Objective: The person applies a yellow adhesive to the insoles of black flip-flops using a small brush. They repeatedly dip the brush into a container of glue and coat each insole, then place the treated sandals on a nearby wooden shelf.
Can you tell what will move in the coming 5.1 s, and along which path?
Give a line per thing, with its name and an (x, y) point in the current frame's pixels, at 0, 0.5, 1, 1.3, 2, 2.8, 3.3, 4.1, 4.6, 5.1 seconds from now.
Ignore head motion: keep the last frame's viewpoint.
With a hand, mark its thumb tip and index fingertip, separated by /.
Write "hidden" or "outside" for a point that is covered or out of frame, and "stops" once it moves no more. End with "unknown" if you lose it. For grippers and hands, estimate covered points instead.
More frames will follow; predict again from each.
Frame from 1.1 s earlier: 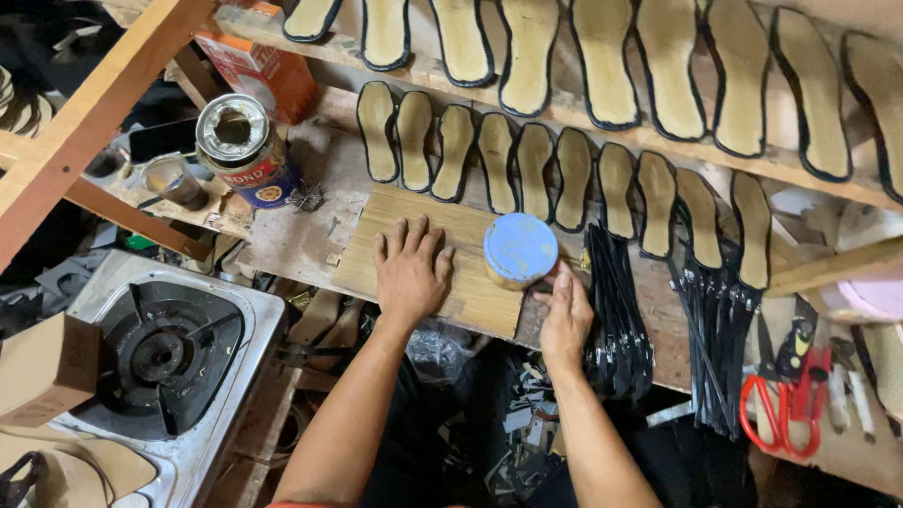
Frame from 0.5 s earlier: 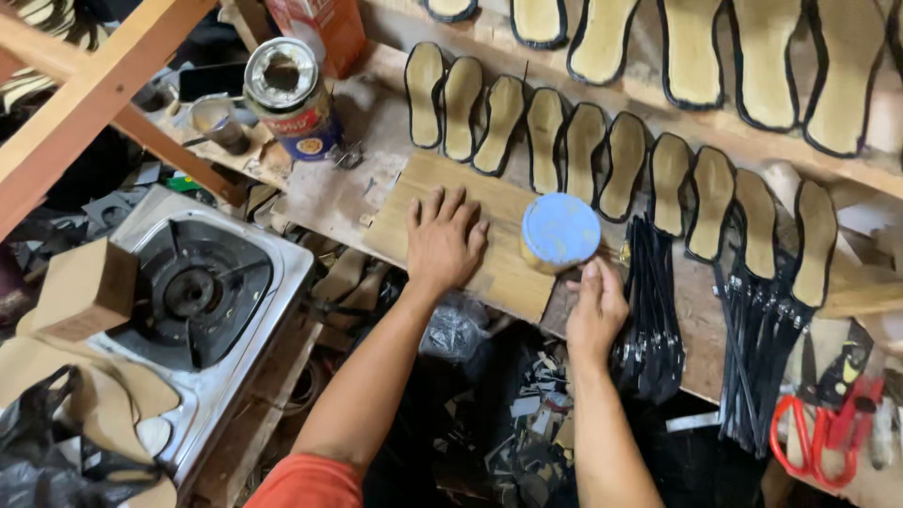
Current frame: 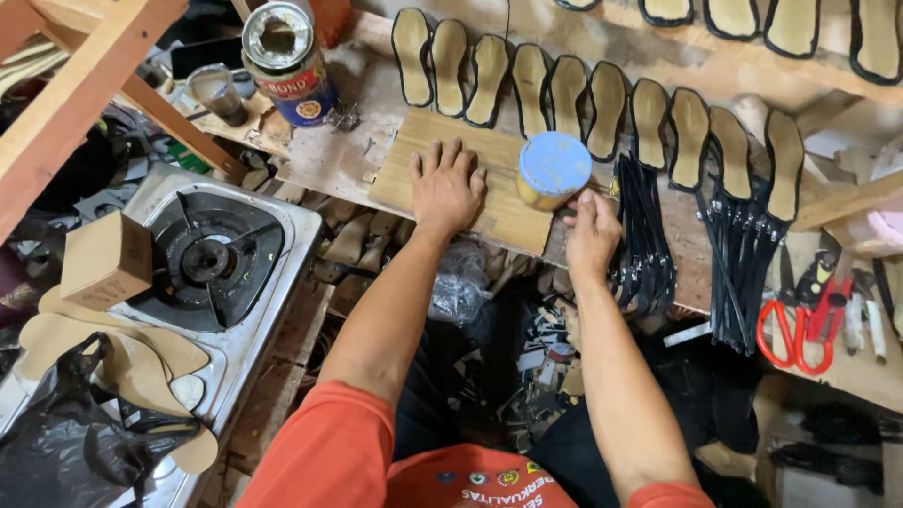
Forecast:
right hand: (586, 194)/(580, 190) (598, 194)/(584, 188) (587, 200)/(582, 190) (583, 196)/(585, 188) (573, 195)/(575, 189) (573, 199)/(580, 191) (572, 199)/(578, 193) (569, 200)/(562, 205) (624, 186)/(613, 178) (653, 185)/(667, 181)

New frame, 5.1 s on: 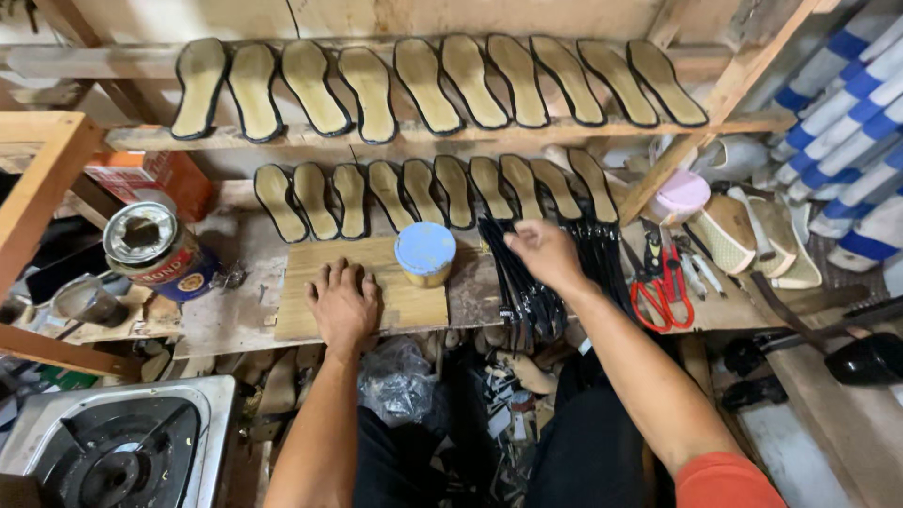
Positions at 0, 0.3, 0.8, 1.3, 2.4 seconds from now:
bundle of black straps: (521, 289) (514, 274) (536, 278) (550, 289) (543, 287)
right hand: (508, 235)/(518, 227) (497, 289)/(507, 257) (517, 306)/(525, 277) (532, 248)/(539, 235) (500, 209)/(519, 185)

